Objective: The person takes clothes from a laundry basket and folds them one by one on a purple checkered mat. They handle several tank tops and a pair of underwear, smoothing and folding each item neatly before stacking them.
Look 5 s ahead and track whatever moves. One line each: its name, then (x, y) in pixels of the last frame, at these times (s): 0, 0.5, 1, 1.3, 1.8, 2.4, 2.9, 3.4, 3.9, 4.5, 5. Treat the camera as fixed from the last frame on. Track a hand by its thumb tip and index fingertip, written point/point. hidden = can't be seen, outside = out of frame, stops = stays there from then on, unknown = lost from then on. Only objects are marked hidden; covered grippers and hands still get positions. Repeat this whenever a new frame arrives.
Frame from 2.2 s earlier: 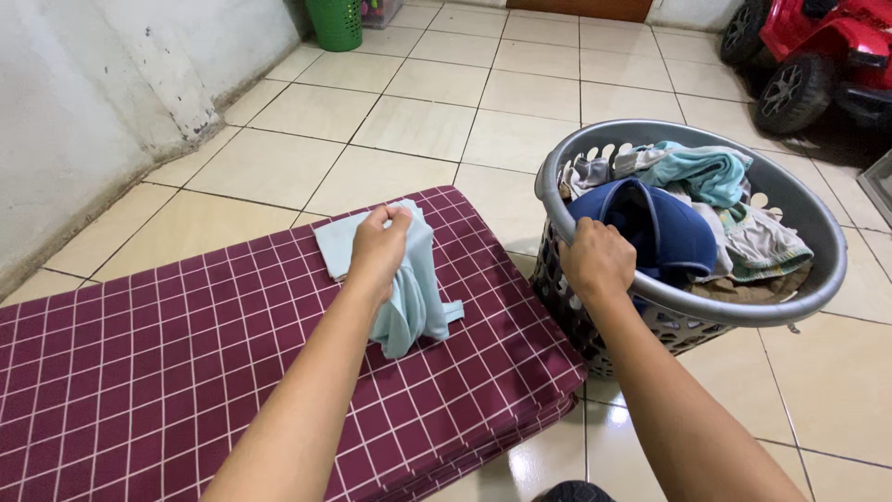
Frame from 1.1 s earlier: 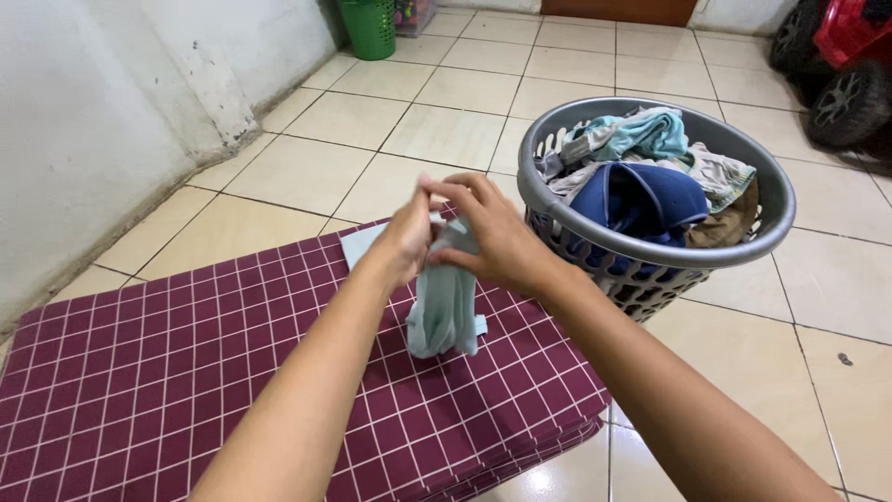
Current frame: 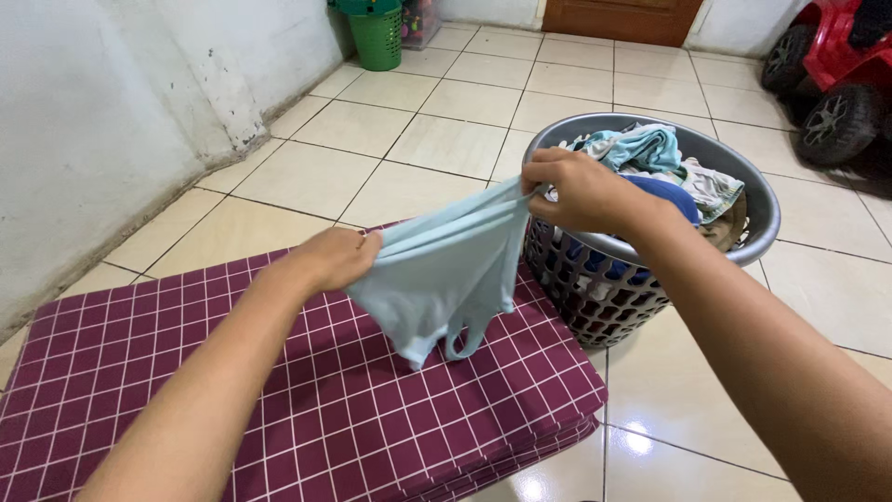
light blue tank top: (443, 272) (417, 241) (415, 242) (427, 211) (429, 235) (444, 200) (441, 224) (374, 236) (405, 285) (413, 226) (422, 221)
left hand: (374, 239)/(359, 260) (332, 207)/(300, 184) (319, 180)/(301, 179) (348, 148)/(348, 150) (450, 179)/(415, 117) (325, 136)/(347, 136) (318, 135)/(295, 144) (362, 135)/(356, 140) (385, 168)/(376, 170) (299, 154)/(298, 171) (306, 148)/(306, 151)
right hand: (526, 204)/(527, 199) (521, 187)/(525, 188) (535, 157)/(535, 153) (547, 149)/(543, 153) (477, 90)/(474, 106) (538, 131)/(557, 125) (560, 131)/(566, 145) (530, 126)/(521, 128) (433, 206)/(441, 201) (533, 155)/(522, 170) (531, 121)/(531, 122)

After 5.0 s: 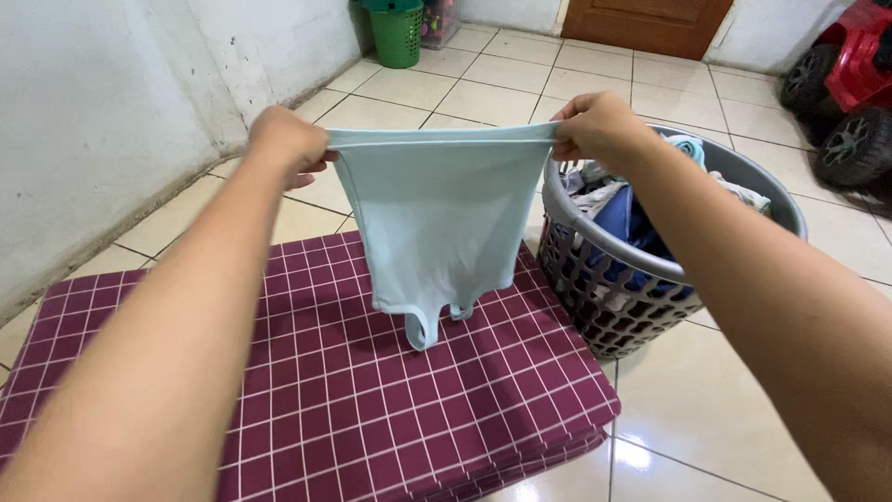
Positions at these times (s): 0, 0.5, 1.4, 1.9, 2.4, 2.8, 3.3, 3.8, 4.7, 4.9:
light blue tank top: (439, 223) (420, 165) (449, 383) (449, 388) (449, 379) (459, 379) (453, 380) (455, 381) (449, 374) (445, 373)
left hand: (327, 144)/(327, 148) (312, 86)/(308, 81) (388, 482)/(393, 470) (391, 456)/(390, 468) (415, 302)/(409, 297) (429, 294)/(433, 282) (433, 286)/(433, 286) (439, 298)/(436, 287) (387, 379)/(371, 386) (377, 377)/(371, 378)
right hand: (555, 127)/(554, 128) (545, 109)/(552, 108) (553, 419)/(546, 418) (553, 406)/(551, 408) (449, 295)/(452, 290) (442, 292)/(446, 299) (448, 281)/(453, 293) (450, 283)/(455, 273) (499, 339)/(510, 336) (506, 333)/(514, 330)

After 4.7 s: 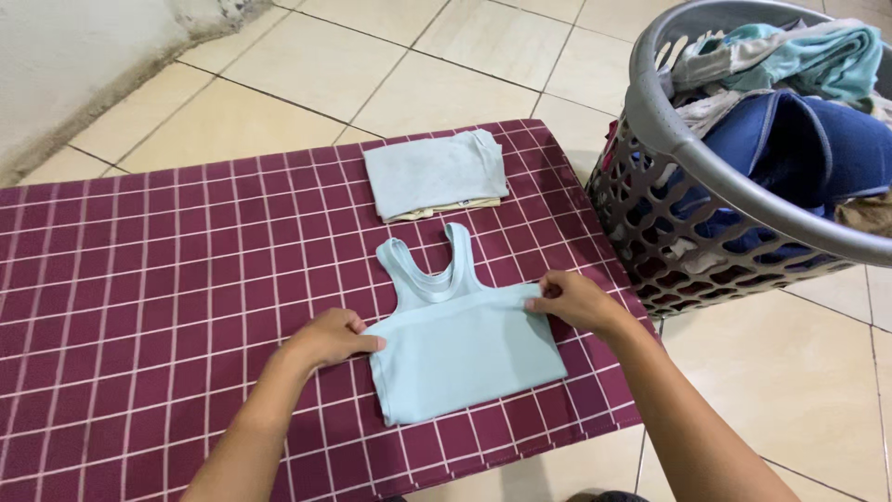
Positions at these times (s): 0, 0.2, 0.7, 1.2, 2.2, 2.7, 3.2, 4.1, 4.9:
light blue tank top: (460, 342) (457, 344) (452, 327) (443, 303) (446, 317) (454, 317) (496, 324) (477, 310) (484, 320)
left hand: (384, 343)/(365, 347) (373, 342)/(365, 341) (356, 310)/(347, 314) (373, 320)/(360, 339) (386, 388)/(388, 388) (387, 297)/(379, 295) (476, 252)/(462, 250) (479, 339)/(437, 298) (459, 272)/(432, 260)
right hand: (524, 305)/(538, 300) (537, 301)/(547, 298) (531, 276)/(531, 277) (522, 293)/(532, 301) (419, 420)/(419, 338) (410, 379)/(403, 349) (522, 338)/(530, 341) (495, 330)/(533, 314) (484, 363)/(485, 377)

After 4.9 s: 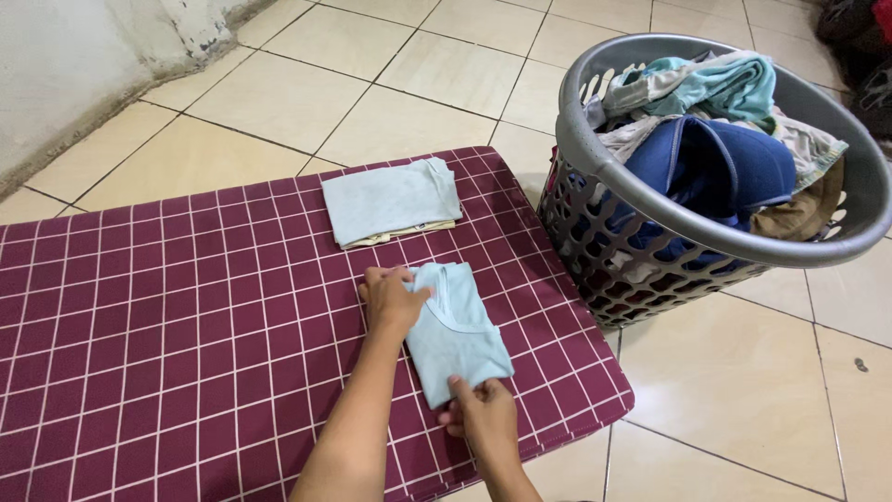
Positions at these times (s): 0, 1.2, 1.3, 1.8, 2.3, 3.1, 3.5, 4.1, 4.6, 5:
light blue tank top: (456, 332) (404, 187) (401, 185) (373, 193) stops
white patterned tank top: (630, 138) (630, 138) (630, 138) (630, 138) (630, 138) (630, 138) (650, 157) (651, 102) (507, 220) (459, 183)
left hand: (430, 287)/(404, 278) (354, 218)/(350, 217) (350, 219)/(348, 217) (373, 197)/(360, 168) (391, 207)/(373, 182) (651, 166)/(624, 130) (646, 192)/(646, 183) (660, 192)/(593, 136) (479, 171)/(485, 185) (460, 145)/(413, 129)
right hand: (456, 374)/(460, 388) (451, 194)/(467, 179) (451, 192)/(465, 177) (408, 184)/(405, 154) (406, 206)/(426, 166) (662, 131)/(664, 118) (665, 180)/(680, 166) (636, 56)/(644, 71) (498, 130)/(505, 145) (484, 129)/(476, 144)

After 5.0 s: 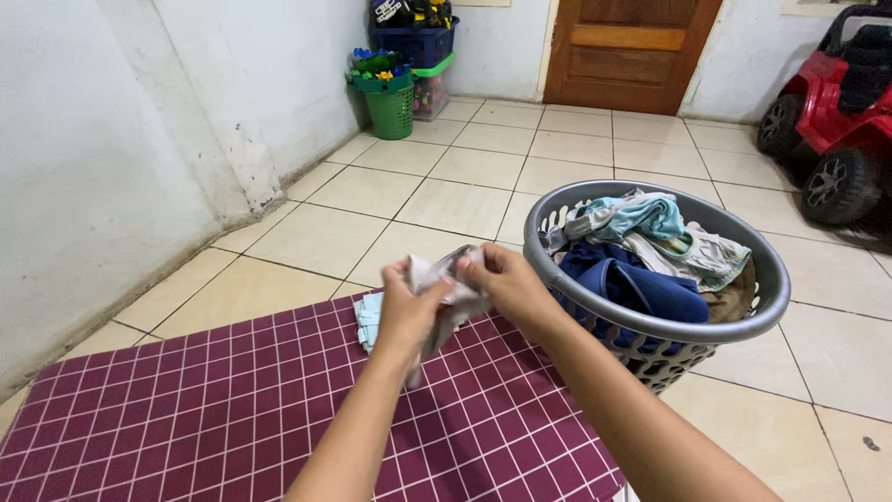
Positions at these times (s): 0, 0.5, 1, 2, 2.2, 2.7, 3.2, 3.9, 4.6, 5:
white patterned tank top: (443, 300) (457, 351) (451, 314) (444, 353) (473, 348) (533, 359) (480, 379) (433, 319) (431, 364) (432, 331)
left hand: (446, 273)/(417, 264) (445, 270)/(453, 286) (376, 307)/(381, 306) (450, 254)/(454, 257) (493, 254)/(499, 257) (541, 258)/(552, 266) (448, 282)/(457, 282) (314, 340)/(317, 330) (411, 277)/(415, 276) (399, 271)/(363, 257)
right hand: (461, 262)/(459, 270) (440, 284)/(451, 294) (521, 260)/(511, 263) (446, 307)/(436, 297) (451, 328)/(444, 317) (453, 380)/(448, 373) (443, 393)/(438, 395) (559, 253)/(553, 248) (454, 317)/(464, 318) (475, 265)/(485, 270)

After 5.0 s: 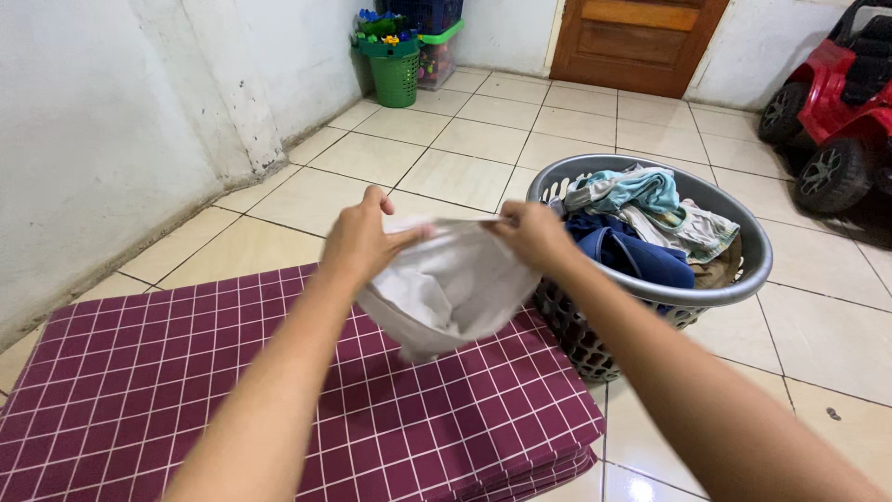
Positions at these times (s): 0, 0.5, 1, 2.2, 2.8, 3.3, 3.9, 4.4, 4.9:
white patterned tank top: (446, 286) (437, 259) (424, 266) (416, 390) (404, 349) (414, 295) (421, 213) (429, 380) (440, 401)
left hand: (413, 230)/(377, 216) (338, 211)/(320, 220) (305, 186)/(309, 195) (321, 468)/(325, 460) (424, 273)/(412, 270) (349, 202)/(343, 189) (293, 173)/(289, 176) (354, 450)/(357, 442) (393, 390)/(365, 404)
right hand: (486, 229)/(494, 235) (536, 194)/(552, 192) (541, 181)/(540, 184) (518, 418)/(518, 429) (425, 284)/(438, 281) (462, 295)/(467, 294) (537, 148)/(537, 149) (521, 414)/(516, 404) (483, 352)/(480, 358)

